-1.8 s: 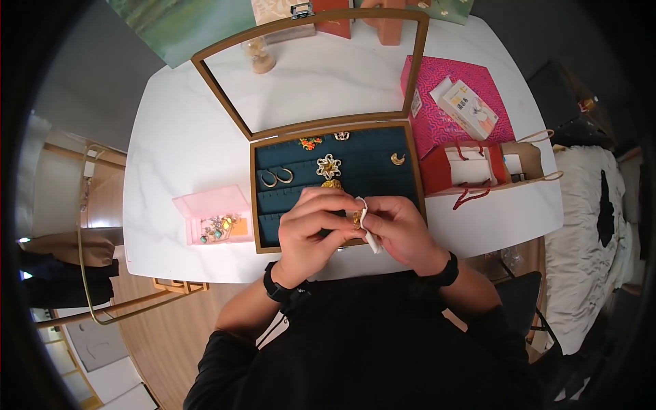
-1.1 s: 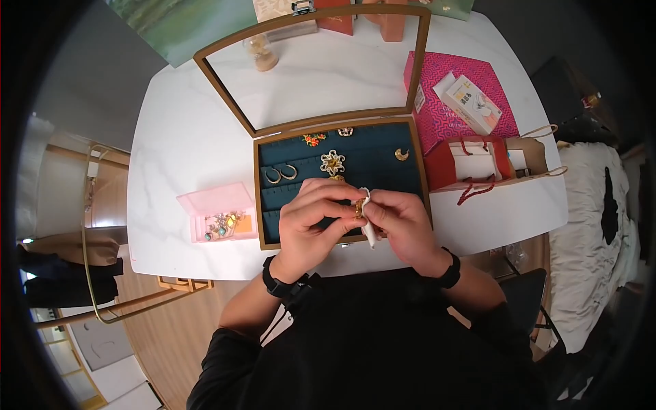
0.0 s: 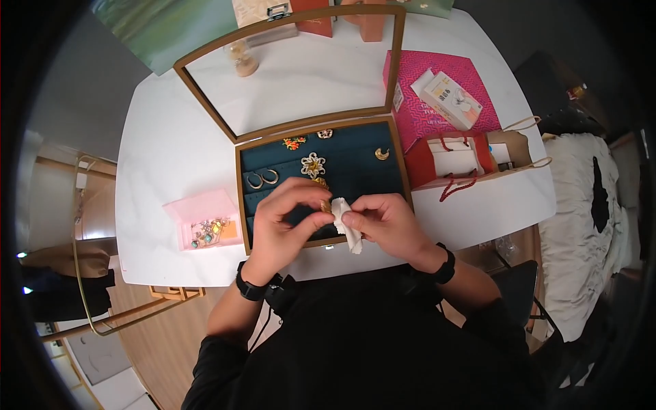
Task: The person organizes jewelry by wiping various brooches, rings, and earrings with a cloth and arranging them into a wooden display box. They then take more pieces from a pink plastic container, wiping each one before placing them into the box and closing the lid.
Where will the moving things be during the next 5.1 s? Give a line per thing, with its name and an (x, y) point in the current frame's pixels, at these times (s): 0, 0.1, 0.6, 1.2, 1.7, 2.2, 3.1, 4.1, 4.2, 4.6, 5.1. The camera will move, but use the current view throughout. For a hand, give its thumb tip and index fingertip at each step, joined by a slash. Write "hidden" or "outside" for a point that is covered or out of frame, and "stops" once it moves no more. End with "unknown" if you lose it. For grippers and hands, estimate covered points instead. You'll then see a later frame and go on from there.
white cleaning cloth: (346, 224) (355, 226) (369, 216) (370, 218) (368, 216) (368, 216) (368, 216) (366, 216) (366, 216) (367, 216) hidden
gold crescent earring: (326, 206) (325, 204) (358, 167) (355, 160) (357, 145) (358, 146) hidden (360, 151) stops
left hand: (332, 219)/(327, 197) (332, 215)/(331, 193) (352, 173)/(347, 166) (354, 168)/(357, 160) (354, 144)/(354, 142) (355, 142)/(353, 137) (353, 160)/(358, 154) (360, 162)/(357, 146) stops
right hand: (345, 218)/(341, 224) (351, 221)/(351, 227) (369, 220)/(374, 216) stops

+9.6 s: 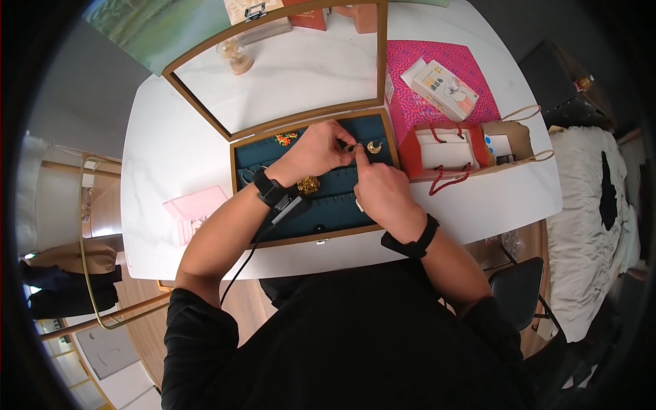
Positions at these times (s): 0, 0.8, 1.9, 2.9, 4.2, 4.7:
white cleaning cloth: (359, 205) (359, 203) hidden hidden (370, 206) (361, 221)
left hand: (347, 158)/(350, 145) (346, 157)/(349, 142) (350, 161)/(347, 143) (348, 162)/(344, 144) (238, 193)/(232, 186) (205, 254)/(198, 245)
right hand: (367, 180)/(364, 147) (366, 183)/(362, 149) (365, 191)/(365, 164) (367, 195)/(364, 169) (370, 192)/(368, 156) (364, 213)/(359, 197)

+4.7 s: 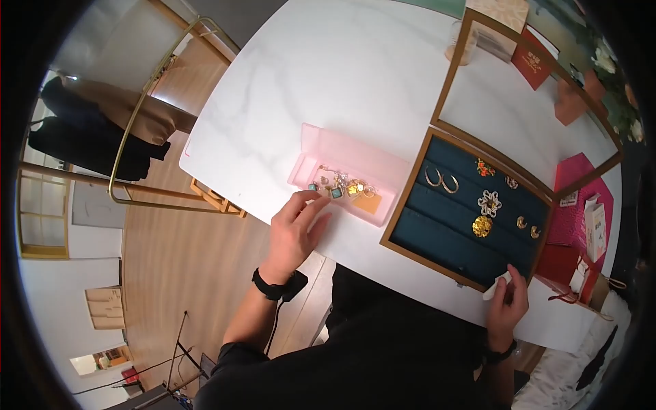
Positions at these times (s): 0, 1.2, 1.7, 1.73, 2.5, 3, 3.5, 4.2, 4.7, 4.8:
white cleaning cloth: (495, 286) (484, 285) (487, 293) (487, 292) (486, 293) (485, 294) stops
thin gold hoop earring with dangling bar: (369, 191) (369, 191) (369, 191) (369, 191) (372, 197) (398, 212) (465, 204) (468, 213) (463, 215) (463, 215)
left hand: (326, 217)/(328, 204) (350, 200)/(350, 185) (348, 199)/(351, 191) (348, 199)/(351, 191) (364, 196)/(366, 190) (391, 217)/(390, 213) (460, 209)/(462, 204) (465, 218)/(472, 207) (464, 216)/(466, 207) (463, 216)/(464, 207)
right hand: (502, 281)/(508, 266) (486, 277)/(486, 265) (488, 282)/(489, 278) stops

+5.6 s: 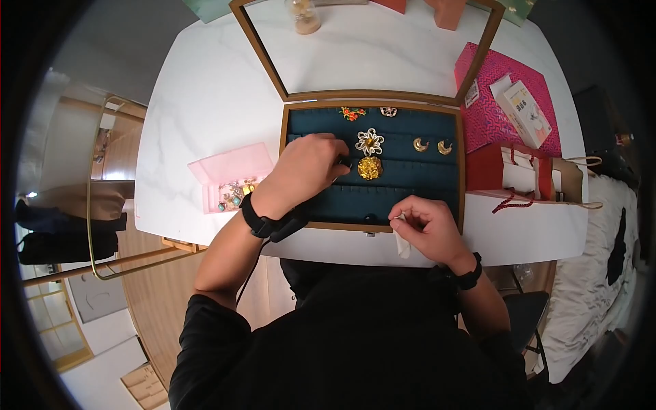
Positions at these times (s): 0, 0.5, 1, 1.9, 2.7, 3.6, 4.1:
white cleaning cloth: (402, 239) (400, 239) (404, 215) (399, 229) (400, 205) (391, 217) (416, 207)
thin gold hoop earring with dangling bar: (346, 165) (347, 165) (363, 167) (390, 212) (394, 213) (395, 203) (386, 195)
left hand: (343, 171)/(340, 158) (337, 173)/(331, 171) (356, 181)/(350, 182) (383, 216)/(385, 213) (385, 209)/(392, 213) (381, 200)/(390, 204) (373, 192)/(382, 194)
right hand: (393, 223)/(394, 220) (393, 223)/(393, 219) (407, 202)/(397, 195) (396, 209)/(395, 198) (411, 226)/(403, 207) (395, 243)/(388, 235) (424, 213)/(423, 194)

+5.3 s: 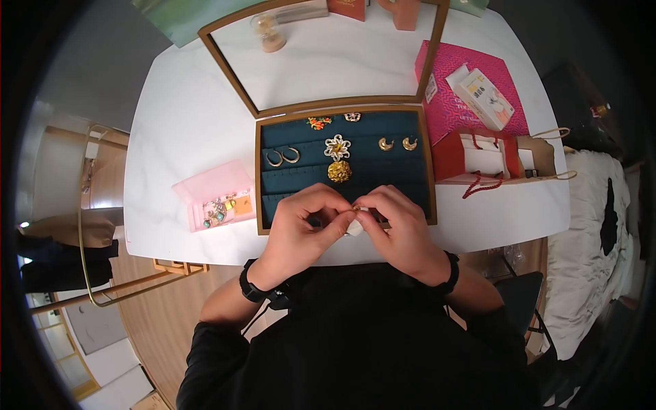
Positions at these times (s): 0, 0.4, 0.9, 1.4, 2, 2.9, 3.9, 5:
white cleaning cloth: (356, 224) (350, 233) (352, 230) (366, 211) hidden hidden hidden hidden
thin gold hoop earring with dangling bar: (356, 208) (340, 211) (316, 193) (330, 198) (316, 173) (317, 168) (318, 168) (320, 175)
left hand: (348, 217)/(348, 213) (331, 215)/(331, 215) (306, 197)/(306, 195) (321, 199)/(322, 197) (310, 169)/(307, 169) (311, 165)/(311, 163) (310, 174)/(317, 161) (311, 180)/(314, 164)
right hand: (357, 215)/(359, 206) (351, 222)/(353, 217) (356, 216)/(357, 215) (339, 209)/(338, 201) (327, 189)/(336, 194) (321, 186)/(333, 189) (324, 185)/(337, 189) (339, 194)/(340, 194)

